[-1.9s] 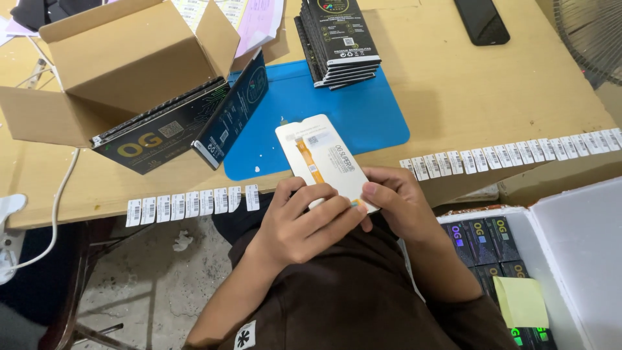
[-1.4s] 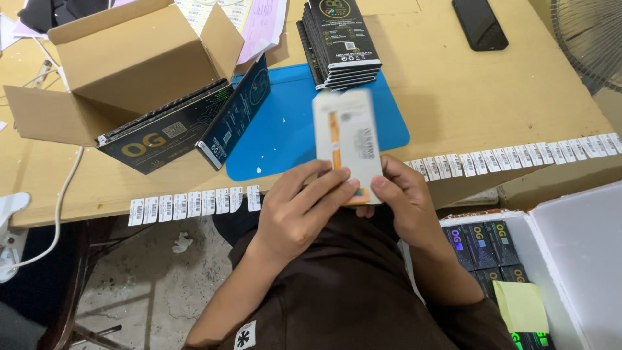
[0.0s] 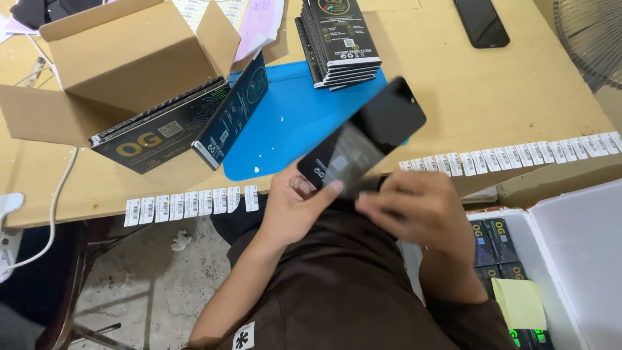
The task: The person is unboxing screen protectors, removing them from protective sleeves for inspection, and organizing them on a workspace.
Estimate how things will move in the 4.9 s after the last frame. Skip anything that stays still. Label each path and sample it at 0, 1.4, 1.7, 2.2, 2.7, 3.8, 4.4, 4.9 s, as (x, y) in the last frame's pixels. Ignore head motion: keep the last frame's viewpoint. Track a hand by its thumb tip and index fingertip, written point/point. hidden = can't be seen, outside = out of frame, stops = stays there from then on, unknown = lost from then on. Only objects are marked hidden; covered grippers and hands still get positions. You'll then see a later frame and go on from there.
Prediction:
phone screen with orange flex cable: (362, 138) (377, 140) (375, 138) (373, 140) (372, 143) (375, 201) (369, 204) (368, 206)
clear printed protective film: (348, 163) (393, 203) (389, 201) (381, 202) (383, 189) (375, 182) (369, 186) (368, 193)
left hand: (333, 189)/(329, 169) (337, 201)/(335, 175) (335, 197)/(331, 155) (333, 201)/(324, 153) (338, 198)/(331, 144) (320, 177)/(346, 177) (312, 178)/(341, 176) (310, 179)/(340, 178)
right hand: (361, 198)/(368, 206) (483, 179)/(478, 169) (476, 183)/(474, 176) (472, 186)/(467, 178) (466, 163)/(463, 163) (448, 149)/(443, 159) (444, 153)/(438, 160) (446, 169)/(449, 181)

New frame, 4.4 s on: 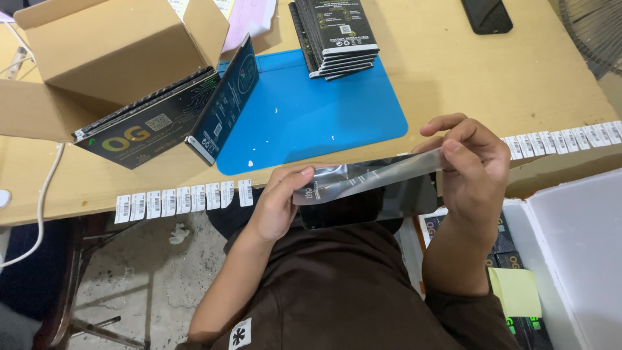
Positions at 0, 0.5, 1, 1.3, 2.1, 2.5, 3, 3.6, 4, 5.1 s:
phone screen with orange flex cable: (369, 196) (368, 198) (369, 199) (367, 202) (386, 186) (377, 158) (350, 115) (347, 108) (354, 117) (377, 162)
clear printed protective film: (369, 178) (368, 186) (366, 185) (365, 187) (396, 187) (384, 162) (336, 200) (318, 211) (357, 132) (377, 162)
left hand: (310, 171)/(340, 167) (308, 171)/(338, 170) (310, 171)/(338, 169) (306, 167)/(335, 170) (333, 181)/(350, 197) (324, 169)/(351, 158) (301, 156)/(315, 125) (296, 160)/(314, 131) (306, 161)/(324, 131) (309, 167)/(338, 171)
right hand: (447, 143)/(441, 151) (449, 160)/(452, 172) (450, 159)/(450, 170) (447, 168)/(447, 180) (480, 161)/(479, 171) (466, 132)/(465, 145) (387, 236)/(354, 205) (346, 212)/(342, 198) (374, 183)/(364, 126) (407, 162)/(417, 153)

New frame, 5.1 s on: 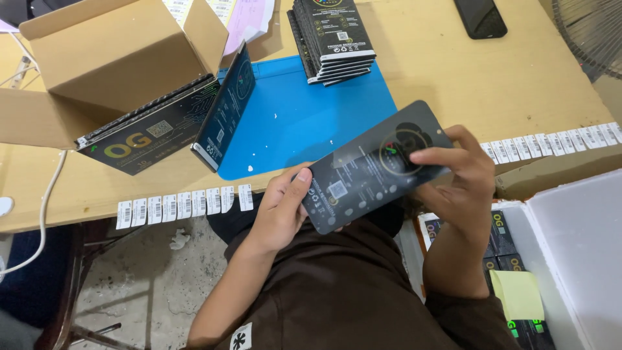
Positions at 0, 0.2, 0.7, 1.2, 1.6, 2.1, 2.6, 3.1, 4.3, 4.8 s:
phone screen with orange flex cable: (375, 166) (384, 190) (399, 205) (374, 175) (364, 177) (343, 170) (360, 163) (362, 162) (428, 164) (438, 157)
clear printed protective film: (375, 166) (384, 190) hidden hidden hidden hidden hidden hidden hidden hidden
black OG sleeve: (225, 107) (225, 107) (225, 107) (225, 107) (225, 107) (225, 107) (225, 107) (225, 107) (225, 107) (227, 94)
small white barcode sticker: (245, 197) (245, 197) (245, 197) (245, 197) (246, 201) (309, 191) (390, 179) (359, 163) (424, 169) (444, 161)
left hand: (308, 171)/(337, 175) (320, 179)/(345, 193) (362, 208)/(390, 215) (340, 207)/(350, 216) (340, 208)/(356, 199) (320, 203)/(337, 166) (339, 185)/(353, 164) (345, 191)/(351, 173) (243, 94)/(200, 57) (211, 103)/(237, 98)
right hand: (404, 166)/(414, 157) (420, 187)/(430, 190) (411, 205)/(423, 184) (404, 134)/(378, 124) (241, 205)/(242, 186) (310, 161)/(326, 160) (390, 178)/(407, 158) (357, 164)/(406, 136) (428, 174)/(489, 110) (448, 164)/(543, 99)

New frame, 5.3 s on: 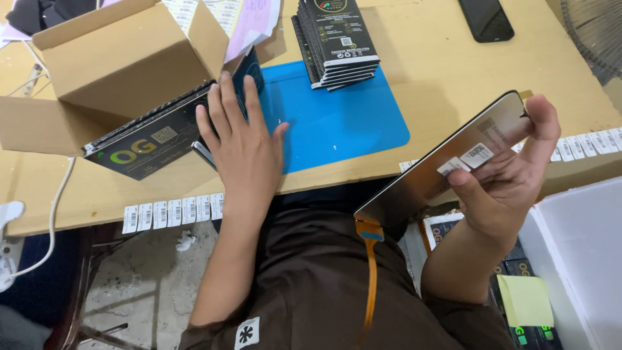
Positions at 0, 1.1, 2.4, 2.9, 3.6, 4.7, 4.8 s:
phone screen with orange flex cable: (445, 161) (513, 130) hidden hidden hidden hidden hidden
black OG sleeve: (233, 105) (322, 162) (256, 158) (148, 90) (155, 115) (147, 120) (147, 120)
small white barcode sticker: (452, 167) (523, 130) hidden hidden hidden hidden hidden
left hand: (288, 119)/(249, 79) (352, 175)/(328, 123) (244, 164)/(252, 166) (129, 103)/(138, 71) (192, 109)/(176, 106) (338, 70)/(330, 49) (325, 71)/(331, 46)
right hand: (455, 168)/(541, 105) (525, 133)/(617, 111) (411, 172)/(462, 138) (427, 165)/(424, 162) (429, 168)/(424, 166) stops

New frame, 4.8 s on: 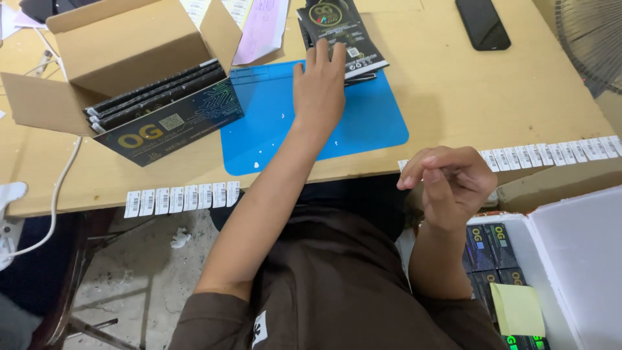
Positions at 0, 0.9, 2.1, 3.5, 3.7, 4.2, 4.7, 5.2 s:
black OG sleeve: (342, 39) (423, 112) (354, 165) (277, 99) stops
phone screen with orange flex cable: hidden hidden hidden (411, 177) (403, 149) (400, 107) (382, 110) (375, 111)
left hand: (331, 71)/(337, 47) (370, 176)/(385, 137) (332, 148)/(378, 135) (363, 186)/(381, 170) (351, 174)/(368, 152) (386, 196)/(383, 179) (365, 181)/(388, 176) (366, 186)/(374, 191)
right hand: (430, 165)/(427, 163) (436, 125)/(470, 84) (405, 166)/(388, 153) (444, 137)/(450, 166) (418, 158)/(415, 157) (394, 164)/(394, 163) (391, 146)/(383, 145) (382, 149)/(377, 147)

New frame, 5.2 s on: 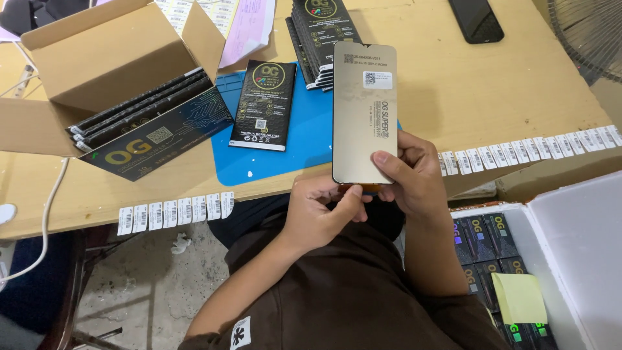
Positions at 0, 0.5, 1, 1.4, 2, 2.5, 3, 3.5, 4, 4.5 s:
phone screen with orange flex cable: (365, 113) (378, 107) (460, 86) (457, 83) (405, 89) (363, 106) (373, 101) (371, 106) (369, 111) (367, 120)
left hand: (360, 190)/(368, 195) (376, 192)/(376, 195) (372, 200)/(385, 187) (380, 226)/(381, 208) (390, 281)/(390, 261) (384, 295)/(382, 251) (385, 292)/(382, 246) (384, 295)/(385, 248) (393, 284)/(390, 248) (381, 209)/(396, 213)
right hand: (374, 152)/(368, 149) (377, 157)/(374, 154) (441, 139)/(440, 132) (442, 134)/(437, 130) (404, 137)/(397, 124) (370, 150)/(361, 146) (377, 146)/(367, 140) (378, 147)/(368, 144) (375, 155)/(366, 153) (384, 161)/(374, 156)

